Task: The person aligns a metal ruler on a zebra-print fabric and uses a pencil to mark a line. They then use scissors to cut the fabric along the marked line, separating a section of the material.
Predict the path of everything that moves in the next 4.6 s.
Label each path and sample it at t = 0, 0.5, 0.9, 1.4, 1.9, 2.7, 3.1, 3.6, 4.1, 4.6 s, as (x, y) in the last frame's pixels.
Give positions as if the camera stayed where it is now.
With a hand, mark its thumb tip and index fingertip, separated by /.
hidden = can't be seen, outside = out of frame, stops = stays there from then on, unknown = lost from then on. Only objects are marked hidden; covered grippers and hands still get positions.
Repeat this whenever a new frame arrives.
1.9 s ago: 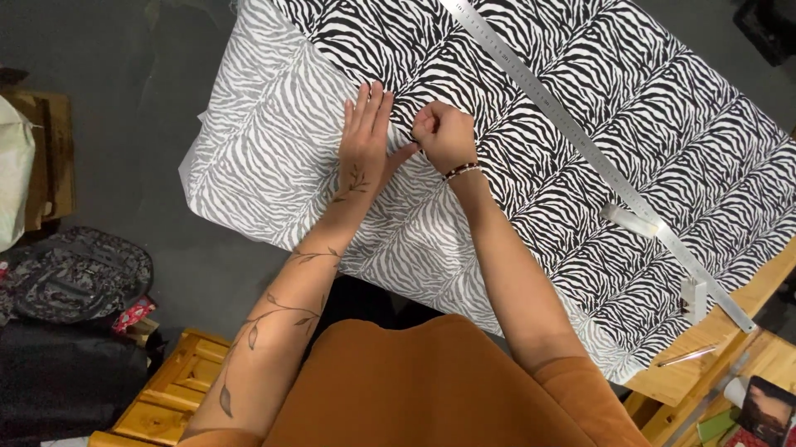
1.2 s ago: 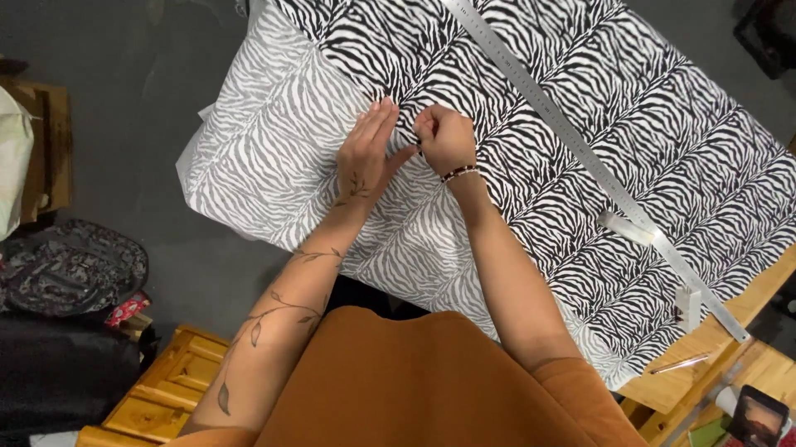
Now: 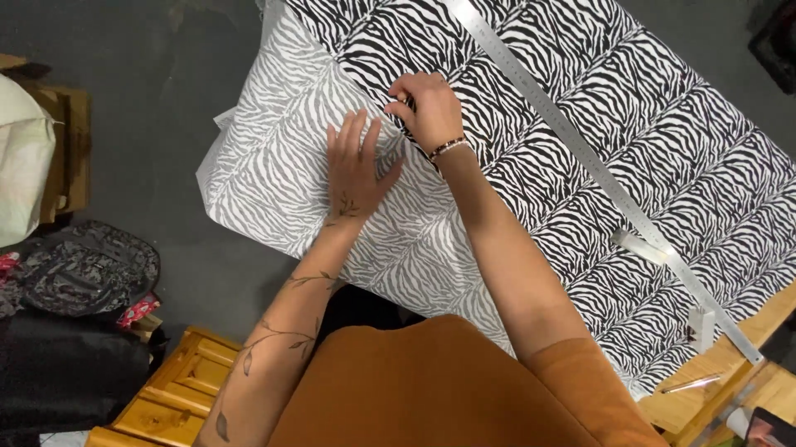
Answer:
left hand: (404, 156)/(377, 120) (429, 176)/(424, 130) (423, 183)/(420, 130) (409, 147)/(401, 101) (380, 89)/(369, 57) (363, 70)/(361, 37) (383, 105)/(376, 71) (396, 124)/(380, 84) (397, 125)/(383, 87) (453, 181)/(455, 139)
right hand: (382, 102)/(393, 94) (378, 64)/(384, 65) (410, 47)/(400, 48) (424, 69)/(417, 67) (429, 68)/(427, 63) (408, 112)/(399, 111) (407, 107)/(401, 106) (397, 102)/(399, 102) (416, 92)/(436, 83) (623, 265)/(625, 267)

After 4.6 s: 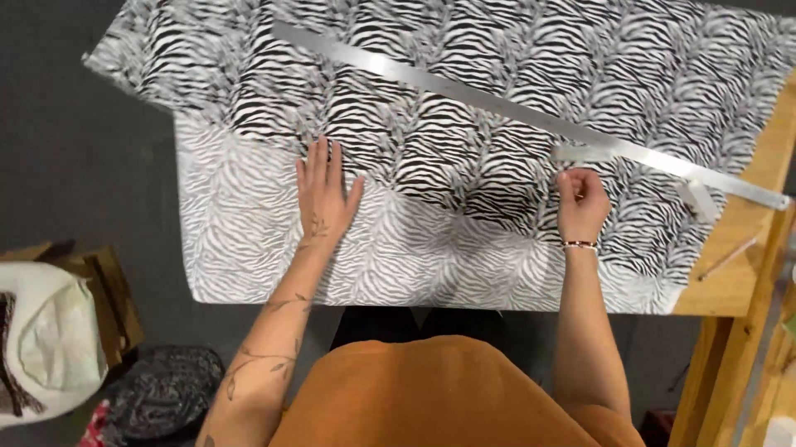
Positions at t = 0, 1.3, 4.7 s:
thin pencil: (729, 258) outside outside
left hand: (361, 176)/(338, 142) (512, 277)/(475, 246) outside
right hand: (564, 176)/(567, 176) (723, 277)/(745, 277) outside

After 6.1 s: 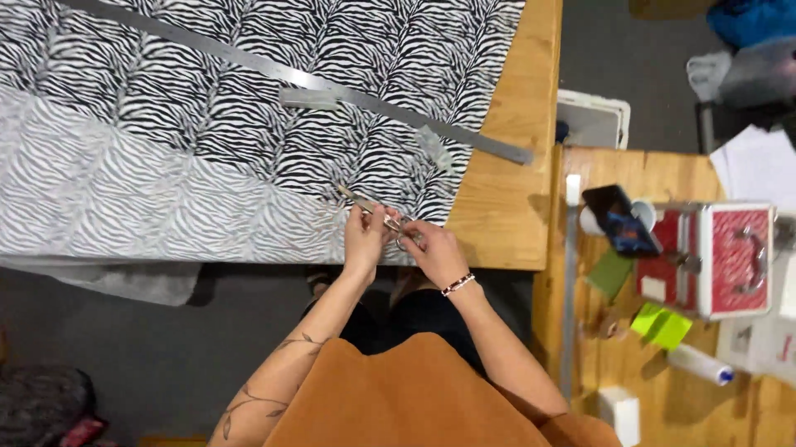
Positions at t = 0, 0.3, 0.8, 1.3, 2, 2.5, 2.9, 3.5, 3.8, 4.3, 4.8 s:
metal scissors: (373, 210) (478, 252) (483, 251) (483, 251) (484, 252) (469, 247) (468, 247) (470, 247) (465, 246) (461, 244) (451, 239)
zebra-print fabric: (187, 112) (187, 112) (333, 175) (334, 195) (343, 198) (341, 197) (340, 199) (341, 200) (342, 198) (337, 189) (334, 187)
left hand: (383, 207)/(382, 204) (421, 243)/(419, 234) (437, 251)/(424, 231) (439, 244)/(431, 238) (438, 236)/(437, 240) stops
right hand: (406, 242)/(404, 229) (473, 271)/(495, 262) (489, 275)/(512, 272) (488, 275)/(509, 270) (490, 276)/(512, 269) (479, 271)/(500, 266) (476, 272)/(499, 265) (478, 273)/(501, 264) (471, 270)/(494, 262) (465, 266)/(487, 260) (462, 261)/(482, 256)

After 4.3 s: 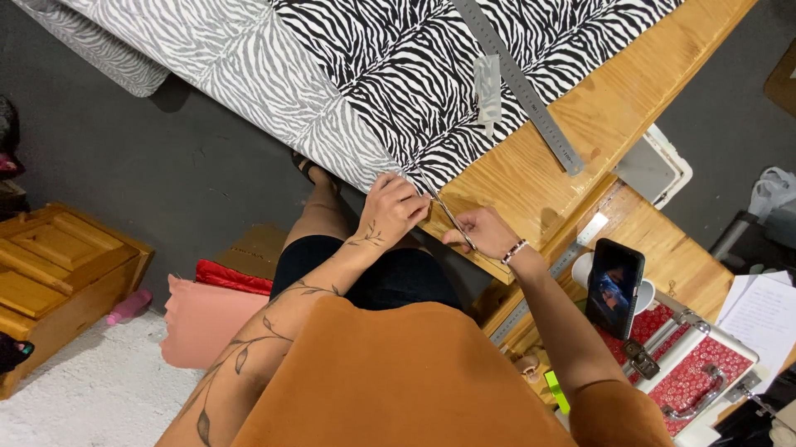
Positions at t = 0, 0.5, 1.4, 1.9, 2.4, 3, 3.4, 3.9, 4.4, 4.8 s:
metal scissors: (449, 215) (442, 203) (425, 181) (424, 179) (419, 171) (414, 161) (406, 151) (403, 147) (396, 136) (385, 124)
zebra-print fabric: (330, 56) (330, 58) (328, 47) (327, 44) (327, 42) (326, 40) (312, 11) (306, 1) outside outside
right hand: (438, 239)/(464, 246) (438, 232)/(461, 239) (423, 215)/(446, 222) (420, 211)/(447, 217) (414, 201)/(441, 209) (409, 189)/(435, 196) (401, 175)/(428, 183) (395, 169)/(425, 177) (383, 161)/(418, 167) (372, 150)/(410, 158)

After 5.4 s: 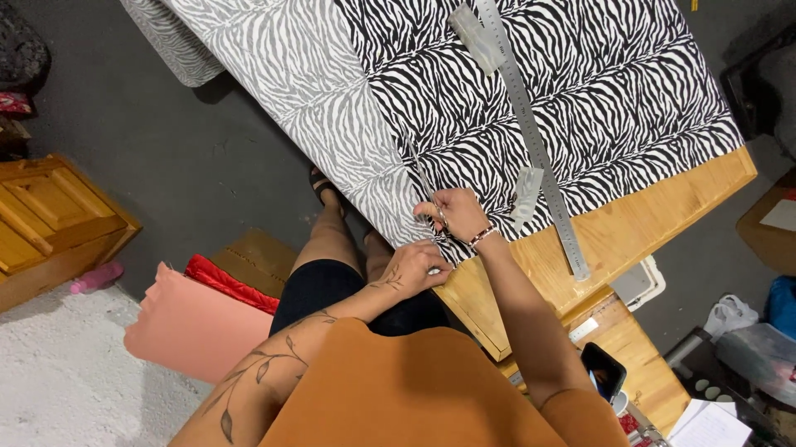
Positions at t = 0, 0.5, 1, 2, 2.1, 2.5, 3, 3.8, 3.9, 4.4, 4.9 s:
metal scissors: (425, 184) (424, 177) (418, 164) (413, 150) (412, 147) (405, 127) (401, 125) (392, 106) (390, 103) (385, 89) (377, 71)
zebra-print fabric: (398, 79) (403, 80) (406, 80) (407, 73) (406, 71) (407, 70) (406, 60) stops
left hand: (447, 271)/(446, 272) (446, 272)/(446, 271) (447, 272)/(445, 272) (447, 273)/(444, 271) (445, 274)/(443, 271) (448, 269)/(444, 268) (345, 82)/(351, 68) (394, 123)/(332, 39) (394, 124)/(332, 39) (388, 119)/(331, 39) (386, 120)/(330, 38)
right hand: (409, 209)/(440, 224) (409, 203)/(435, 224) (399, 188)/(430, 207) (396, 173)/(422, 193) (395, 166)/(421, 190) (388, 147)/(414, 169) (386, 147)/(414, 168) (374, 127)/(404, 148) (373, 125)/(404, 148) (366, 113)/(395, 136) (360, 96)/(389, 123)

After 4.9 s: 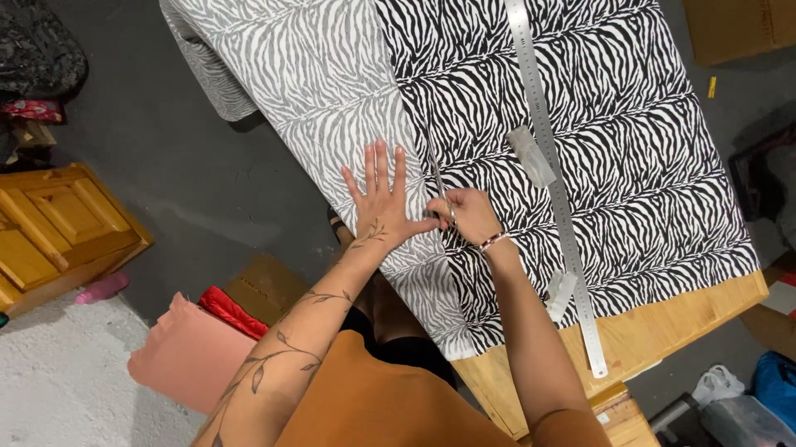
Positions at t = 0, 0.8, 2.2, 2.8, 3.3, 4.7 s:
metal scissors: (439, 181) (439, 172) (425, 136) (431, 137) (425, 121) (423, 110)
left hand: (440, 222)/(400, 149) (441, 225)/(400, 148) (440, 218)/(398, 148) (436, 218)/(429, 163) (425, 218)/(433, 168) (420, 207)/(428, 163)
right hand: (421, 203)/(443, 227) (418, 183)/(441, 208) (405, 151)/(433, 175) (413, 146)/(436, 175) (410, 134)/(420, 155) (416, 130)/(426, 147)

